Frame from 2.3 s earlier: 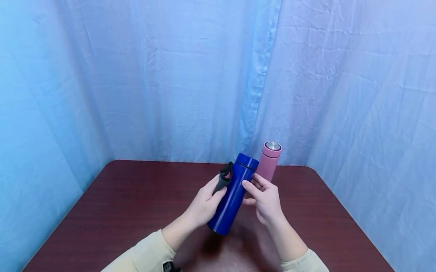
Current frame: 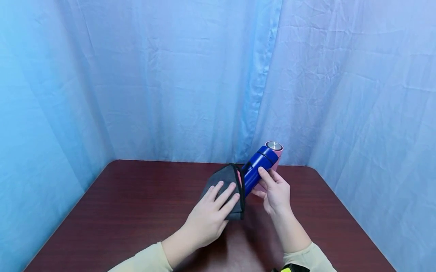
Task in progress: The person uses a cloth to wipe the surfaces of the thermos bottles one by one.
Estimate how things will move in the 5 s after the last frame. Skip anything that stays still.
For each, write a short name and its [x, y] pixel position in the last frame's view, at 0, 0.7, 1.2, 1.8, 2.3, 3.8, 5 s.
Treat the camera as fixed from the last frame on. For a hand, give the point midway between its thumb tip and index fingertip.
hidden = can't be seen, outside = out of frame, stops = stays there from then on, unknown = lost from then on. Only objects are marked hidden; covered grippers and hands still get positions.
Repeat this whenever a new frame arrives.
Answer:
blue thermos bottle: [251, 178] [251, 180] [236, 199] [243, 188] [235, 194] [233, 196] [246, 182]
dark gray folded cloth: [224, 192] [229, 194] [232, 182] [229, 191] [223, 182] [217, 190] [213, 202]
left hand: [234, 203] [230, 196] [237, 185] [232, 190] [230, 176] [226, 175] [220, 185]
right hand: [263, 165] [267, 167] [249, 175] [254, 172] [249, 177] [243, 187] [264, 168]

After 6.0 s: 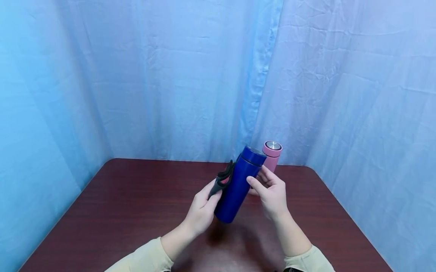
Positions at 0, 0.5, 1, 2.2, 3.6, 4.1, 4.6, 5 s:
blue thermos bottle: [238, 186] [231, 197] [248, 186] [236, 198] [251, 179] [247, 182] [251, 176] [244, 187]
dark gray folded cloth: [220, 186] [220, 177] [231, 184] [233, 182] [228, 192] [233, 189] [229, 187] [227, 192]
left hand: [225, 181] [227, 174] [238, 192] [236, 182] [236, 201] [234, 191] [239, 196] [229, 193]
right hand: [251, 170] [245, 176] [256, 169] [247, 175] [264, 168] [262, 170] stops

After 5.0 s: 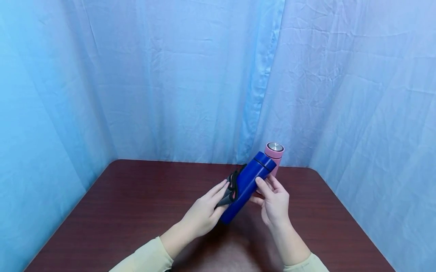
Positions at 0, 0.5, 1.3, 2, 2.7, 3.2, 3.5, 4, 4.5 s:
blue thermos bottle: [245, 187] [240, 198] [241, 192] [246, 186] [249, 184] [242, 185] [241, 189] [242, 189] [236, 198]
dark gray folded cloth: [228, 193] [233, 183] [227, 188] [220, 200] [217, 207] [222, 186] [222, 190] [224, 190] [220, 181]
left hand: [230, 193] [236, 188] [232, 183] [227, 187] [227, 189] [228, 171] [230, 182] [229, 182] [222, 173]
right hand: [262, 173] [252, 176] [252, 177] [259, 174] [266, 171] [256, 174] [255, 175] [254, 175] [244, 183]

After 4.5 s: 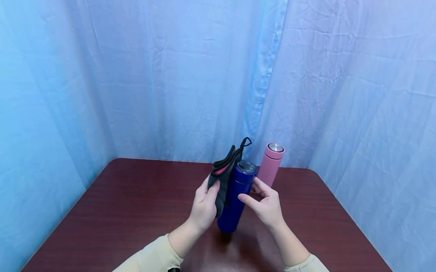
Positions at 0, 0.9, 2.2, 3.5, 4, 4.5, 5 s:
blue thermos bottle: [236, 199] [242, 190] [245, 177] [252, 164] [253, 161] [250, 167] [261, 162]
dark gray folded cloth: [221, 181] [228, 169] [220, 185] [212, 173] [223, 184] [220, 181] [216, 180]
left hand: [224, 173] [232, 164] [225, 168] [201, 157] [213, 165] [213, 164] [206, 164]
right hand: [245, 183] [240, 186] [254, 173] [268, 161] [269, 160] [268, 166] [277, 160]

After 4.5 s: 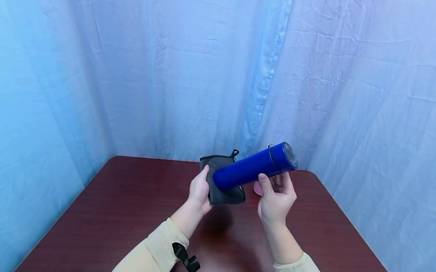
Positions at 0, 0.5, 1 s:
blue thermos bottle: [252, 168] [263, 163] [263, 151]
dark gray folded cloth: [221, 181] [217, 180] [194, 171]
left hand: [214, 164] [207, 164] [184, 155]
right hand: [270, 167] [279, 162] [277, 148]

